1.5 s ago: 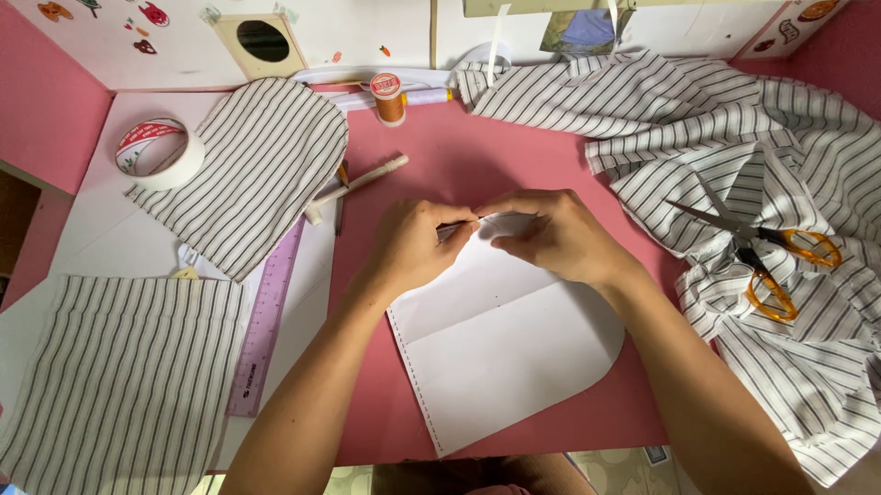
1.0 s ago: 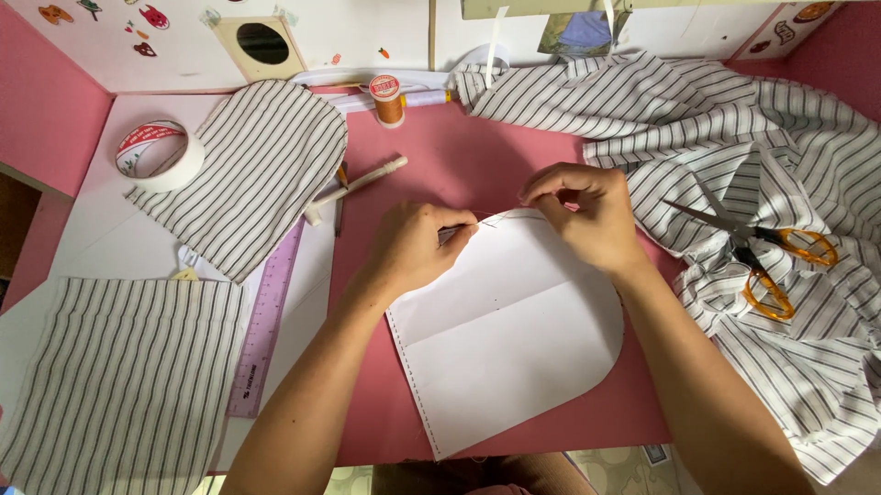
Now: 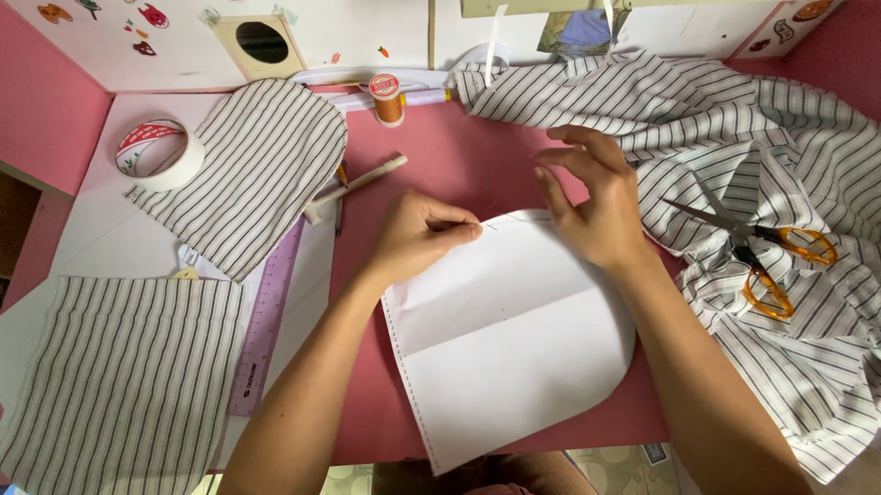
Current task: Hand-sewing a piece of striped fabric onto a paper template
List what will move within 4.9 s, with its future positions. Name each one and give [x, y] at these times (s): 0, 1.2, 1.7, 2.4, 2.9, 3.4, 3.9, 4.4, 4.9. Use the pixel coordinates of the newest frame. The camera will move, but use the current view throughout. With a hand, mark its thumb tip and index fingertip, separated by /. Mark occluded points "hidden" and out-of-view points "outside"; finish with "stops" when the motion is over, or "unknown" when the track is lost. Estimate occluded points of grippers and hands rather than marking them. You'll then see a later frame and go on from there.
white rounded paper template: [502, 330] [468, 245] [508, 294] [495, 273] [493, 275] [496, 293] [505, 297] stops
sewing needle with orange thread: [490, 227] [723, 118] [487, 200] [459, 263] [508, 237] [490, 208] [481, 208] stops
left hand: [473, 236]/[481, 227] [402, 176]/[407, 183] [467, 205]/[471, 202] [437, 193]/[444, 186] [450, 196]/[450, 187] [463, 210]/[460, 192] [470, 214]/[467, 196] stops
right hand: [544, 166]/[536, 162] [721, 112]/[710, 122] [502, 202]/[496, 197] [462, 268]/[457, 266] [503, 246]/[510, 186] [493, 200]/[492, 198] [491, 213]/[490, 214] stops

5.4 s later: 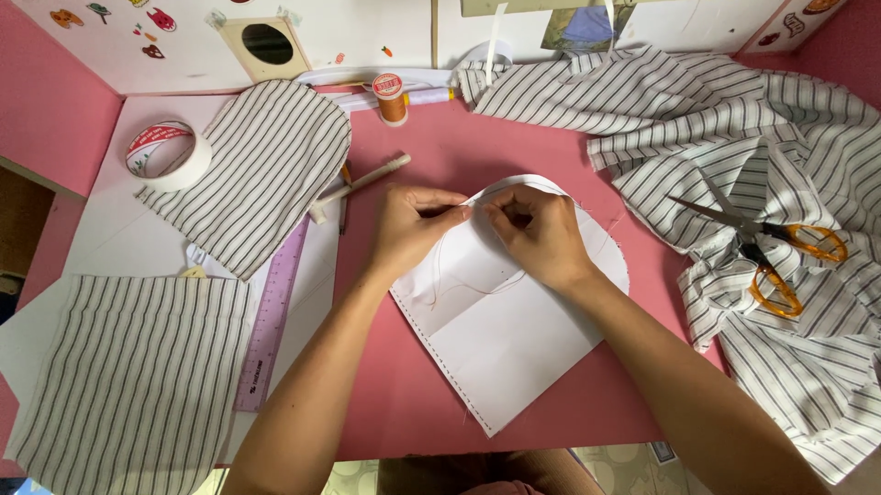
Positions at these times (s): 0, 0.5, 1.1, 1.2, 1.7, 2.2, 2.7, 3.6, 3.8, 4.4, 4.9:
white rounded paper template: [505, 297] [505, 297] [513, 298] [515, 301] [513, 319] [508, 334] [472, 337] [444, 331] [456, 329] [470, 306] [471, 306]
sewing needle with orange thread: [479, 208] [479, 208] [487, 208] [489, 210] [495, 216] [508, 212] [712, 108] [822, 112] [660, 130] [474, 208] [470, 210]
left hand: [470, 213]/[470, 196] [469, 214]/[469, 195] [474, 217]/[480, 200] [474, 217]/[481, 202] [479, 224]/[491, 221] [487, 235]/[499, 231] [458, 247]/[464, 232] [429, 236]/[436, 223] [449, 236]/[451, 223] [460, 212]/[458, 200] [458, 212]/[455, 201]
right hand: [490, 210]/[489, 214] [491, 208]/[488, 212] [543, 156]/[501, 206] [507, 194]/[497, 214] [498, 220]/[495, 225] [517, 192]/[506, 207] [721, 107]/[691, 121] [819, 110]/[788, 119] [653, 136]/[641, 127] [486, 218]/[486, 222] [487, 222]/[485, 224]

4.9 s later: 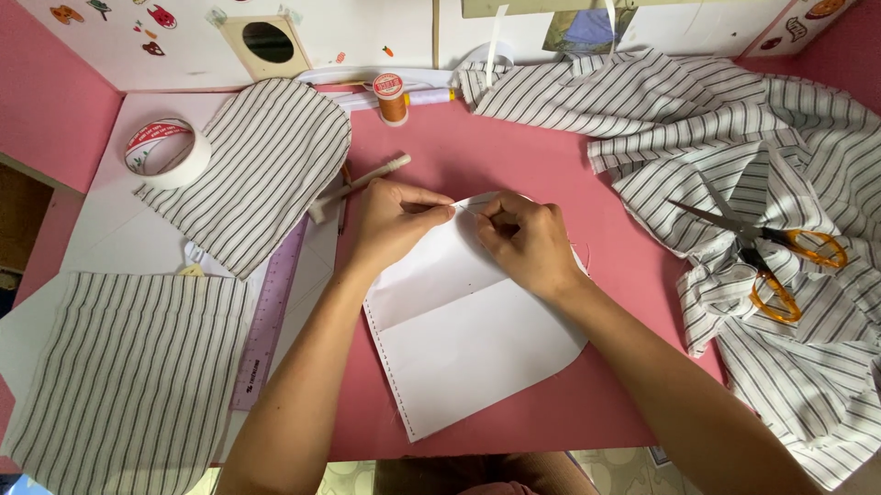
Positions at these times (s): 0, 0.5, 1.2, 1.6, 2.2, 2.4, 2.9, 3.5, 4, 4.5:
white rounded paper template: [469, 307] [477, 304] [480, 267] [467, 267] [469, 270] [469, 271] [472, 279] [494, 320] [500, 326] [501, 313]
sewing needle with orange thread: [469, 210] [472, 211] [492, 189] [503, 187] [501, 197] [501, 198] [490, 205] [501, 207] [502, 212] [486, 208]
left hand: [458, 212]/[455, 201] [459, 211]/[462, 197] [464, 192]/[478, 197] [473, 201]/[478, 207] [480, 207]/[487, 211] [480, 206]/[487, 210] [485, 210]/[490, 213] [476, 221]/[494, 201] [480, 223]/[500, 206] [475, 211]/[461, 171]
right hand: [486, 223]/[484, 225] [486, 221]/[484, 221] [502, 200]/[505, 198] [518, 180]/[519, 178] [508, 189]/[512, 185] [507, 190]/[510, 187] [495, 200]/[497, 200] [509, 201]/[494, 199] [508, 212]/[487, 214] [490, 207]/[491, 208]

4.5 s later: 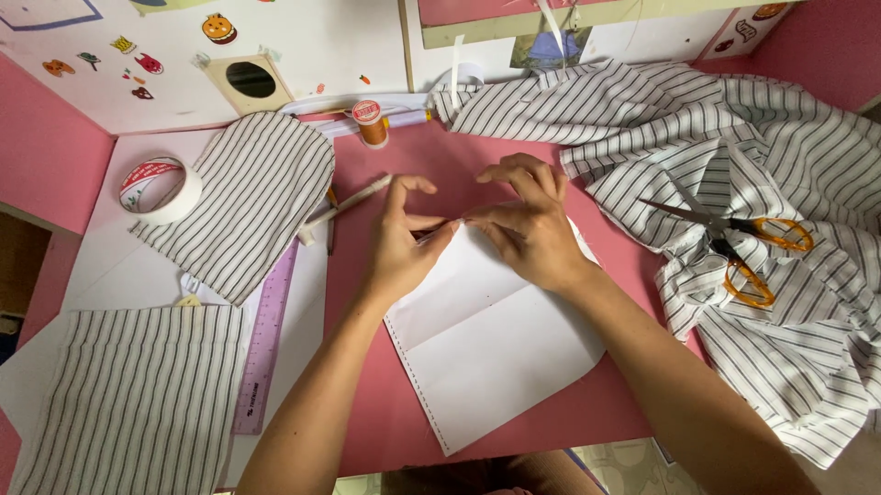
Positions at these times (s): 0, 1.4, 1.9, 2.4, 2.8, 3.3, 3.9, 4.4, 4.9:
white rounded paper template: [487, 319] [418, 267] [410, 266] [430, 292] [467, 327] [487, 335] [482, 324] [482, 323] [499, 321]
sewing needle with orange thread: [465, 220] [786, 121] [823, 127] [701, 106] [471, 192] [474, 186] [461, 233] stops
left hand: [456, 223]/[439, 188] [362, 202]/[332, 197] [352, 202]/[327, 195] [393, 216]/[398, 199] [448, 229]/[452, 222] [469, 231]/[460, 245] [459, 238]/[445, 224] [460, 238]/[444, 223] [472, 234]/[460, 222]
right hand: [468, 219]/[470, 220] [783, 122]/[777, 129] [830, 130]/[823, 126] [702, 115]/[710, 97] [483, 200]/[478, 182] [487, 195]/[478, 194] [470, 233]/[468, 236] [470, 240]/[468, 242] [461, 232]/[464, 238]

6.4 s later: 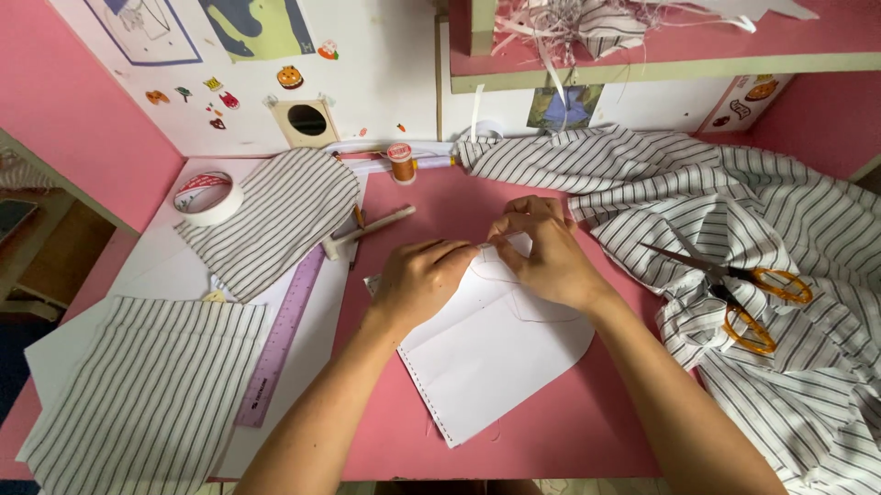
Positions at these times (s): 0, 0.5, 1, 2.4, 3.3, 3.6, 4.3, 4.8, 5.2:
white rounded paper template: [485, 330] [495, 358] [497, 356] [492, 363] [485, 383] [485, 389] [481, 403] [478, 407] [477, 411]
sewing needle with orange thread: [489, 243] [512, 262] [515, 272] [505, 276] [497, 281] [498, 278] [523, 242] [588, 202] [644, 184]
left hand: [468, 247]/[477, 254] [489, 261]/[500, 275] [495, 268]/[506, 279] [488, 270]/[502, 277] [489, 291]/[496, 280] [487, 311]/[488, 284] [486, 320]/[494, 301] [485, 324]/[491, 307] [481, 325]/[485, 309]
right hand: [496, 247]/[493, 242] [520, 263]/[509, 260] [527, 271]/[513, 272] [510, 282]/[501, 275] [508, 267]/[499, 252] [504, 269]/[503, 264] [520, 239]/[511, 241] [590, 200]/[576, 210] [651, 191]/[640, 194]

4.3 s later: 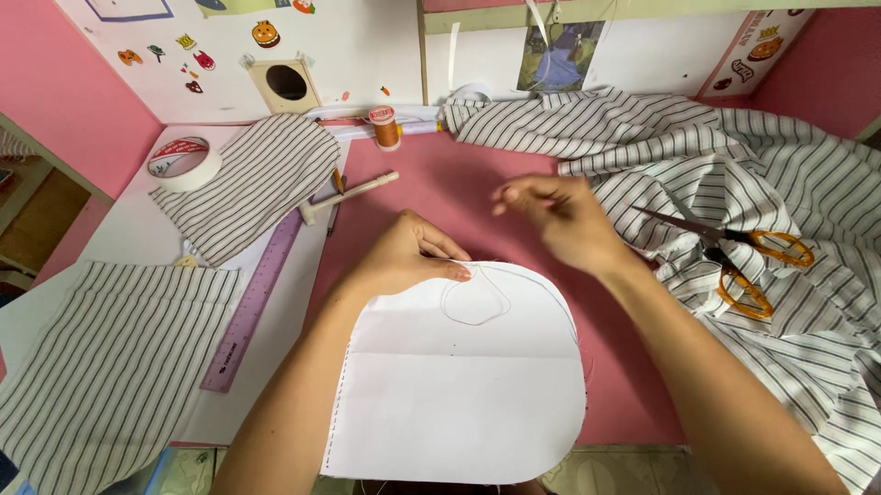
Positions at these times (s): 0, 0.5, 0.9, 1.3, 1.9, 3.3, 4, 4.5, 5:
white rounded paper template: [458, 368] [455, 372] [453, 374] [465, 353] [476, 341] [492, 313] [476, 299] stops
sewing needle with orange thread: [504, 197] [577, 161] [638, 143] [599, 128] [469, 231] [477, 219] [491, 212] stops
left hand: [465, 282]/[474, 263] [463, 285]/[470, 268] [458, 286]/[463, 270] [455, 257]/[460, 245] [454, 243]/[455, 234] [457, 226]/[461, 223] [466, 225]/[474, 226] stops
right hand: [500, 194]/[491, 195] [580, 159]/[565, 170] [645, 150]/[634, 154] [604, 137]/[600, 129] [474, 235]/[482, 235] [478, 227]/[483, 224] [498, 204]/[491, 197] stops

